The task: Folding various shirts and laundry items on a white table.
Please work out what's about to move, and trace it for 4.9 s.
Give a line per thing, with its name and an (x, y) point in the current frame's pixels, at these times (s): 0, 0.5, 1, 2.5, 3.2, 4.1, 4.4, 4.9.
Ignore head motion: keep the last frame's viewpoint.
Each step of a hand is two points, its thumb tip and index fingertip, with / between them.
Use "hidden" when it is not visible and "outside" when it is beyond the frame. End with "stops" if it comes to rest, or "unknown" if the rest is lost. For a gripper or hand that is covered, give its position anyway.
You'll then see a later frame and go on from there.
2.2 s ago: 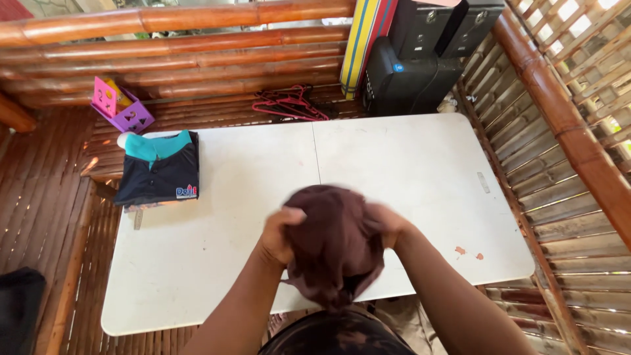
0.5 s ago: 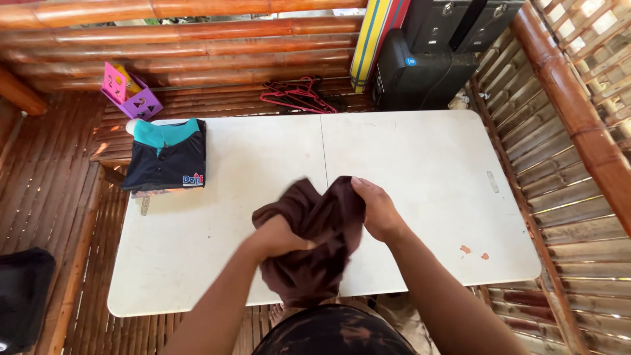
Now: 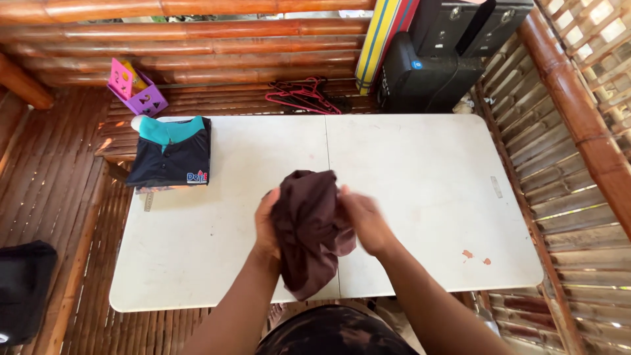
dark brown T-shirt: (311, 229) (327, 217) (313, 216) (333, 191) (346, 100) (340, 111) (323, 192) (320, 210)
left hand: (273, 190)/(306, 184) (287, 190)/(305, 190) (306, 192)/(305, 194) (228, 188)/(224, 171) (212, 160)/(209, 156) (196, 137)/(184, 136) (221, 240)/(219, 231) (243, 278)/(250, 271)
right hand: (350, 189)/(331, 201) (409, 168)/(399, 175) (334, 212)/(331, 209) (426, 182)/(432, 182) (452, 178)/(444, 181) (503, 122)/(497, 115) (444, 229)/(431, 217) (426, 230)/(415, 226)

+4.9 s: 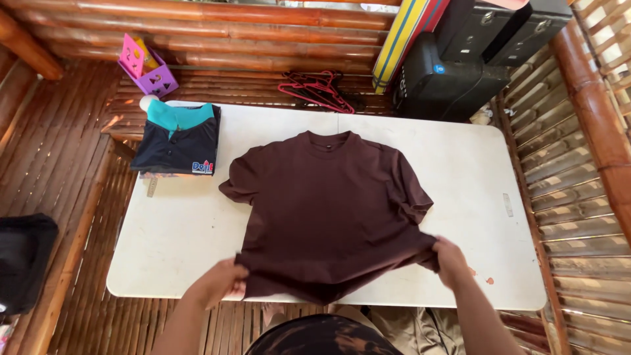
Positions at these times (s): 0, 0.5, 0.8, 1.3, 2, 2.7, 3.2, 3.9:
dark brown T-shirt: (327, 217) (331, 198) (328, 216) (367, 220) (326, 188) (325, 187) (327, 199) (326, 219)
left hand: (245, 281)/(252, 274) (301, 261)/(316, 255) (271, 215)/(295, 218) (228, 160)/(215, 125) (255, 248)/(231, 256) (271, 256)/(264, 251) (256, 241)/(254, 239) (241, 238)/(252, 232)
right hand: (435, 247)/(424, 242) (316, 280)/(317, 238) (328, 282)/(317, 271) (501, 190)/(489, 170) (390, 250)/(420, 266) (387, 259)/(400, 261) (392, 237)/(397, 232) (421, 241)/(406, 234)

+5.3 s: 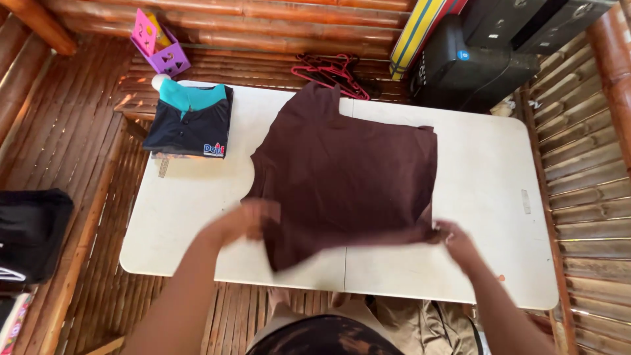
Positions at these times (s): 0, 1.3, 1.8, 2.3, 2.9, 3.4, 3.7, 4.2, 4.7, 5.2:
dark brown T-shirt: (340, 179) (325, 189) (330, 189) (360, 117) (338, 203) (341, 204) (336, 210) (335, 203) (337, 194) (332, 196)
left hand: (260, 224)/(271, 216) (231, 223)/(228, 220) (235, 207)/(234, 214) (227, 116)/(215, 116) (242, 257)/(230, 241) (247, 239)/(242, 243) (245, 255)/(235, 249) (273, 215)/(262, 200) (292, 171)/(298, 165) (292, 176)/(290, 167)
right hand: (430, 244)/(428, 232) (412, 249)/(410, 251) (433, 222)/(429, 229) (511, 150)/(503, 148) (427, 261)/(428, 272) (438, 265)/(436, 270) (444, 275)/(449, 273) (404, 226)/(406, 220) (304, 190)/(309, 172) (326, 184)/(328, 178)

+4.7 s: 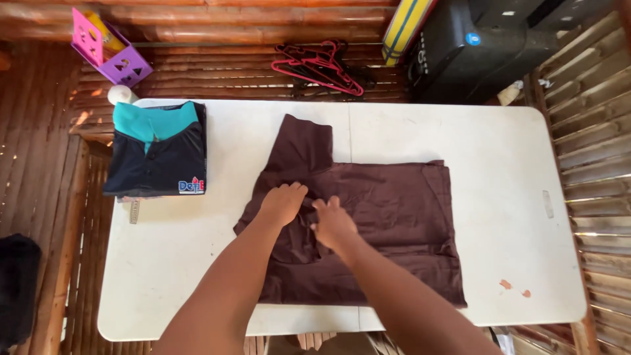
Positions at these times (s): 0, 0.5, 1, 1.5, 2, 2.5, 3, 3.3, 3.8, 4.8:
dark brown T-shirt: (353, 225) (348, 230) (352, 233) (356, 237) (356, 242) (354, 242) (359, 238) (353, 233) (360, 233) (358, 228)
left hand: (297, 200)/(304, 192) (299, 211)/(295, 199) (282, 284)/(298, 280) (285, 266)/(271, 249) (287, 267)/(293, 259) (294, 285)/(298, 261) (310, 247)/(308, 239) (347, 255)/(341, 250) (351, 249)/(350, 242) (349, 245)/(348, 244)
right hand: (314, 226)/(318, 202) (339, 214)/(340, 206) (351, 264)/(354, 258) (338, 261)/(347, 274) (341, 265)/(340, 253) (335, 287)/(336, 255) (408, 261)/(417, 249) (445, 249)/(453, 257) (466, 251)/(465, 247) (449, 258)/(453, 250)

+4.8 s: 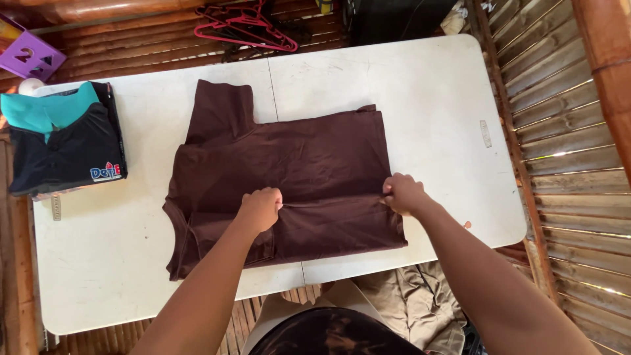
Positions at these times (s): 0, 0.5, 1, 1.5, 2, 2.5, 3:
dark brown T-shirt: (284, 189) (283, 191) (284, 188) (278, 194) (286, 194) (289, 201) (295, 195)
left hand: (277, 207)/(277, 207) (264, 212)/(265, 203) (265, 209)/(271, 201) (287, 265)/(281, 237) (180, 265)/(172, 260) (189, 300)/(182, 288) (191, 297)/(187, 280)
right hand: (382, 204)/(386, 196) (382, 206)/(390, 204) (386, 204)/(401, 195) (379, 233)/(395, 210) (264, 254)/(277, 235) (296, 272)/(304, 274) (355, 264)/(359, 262)

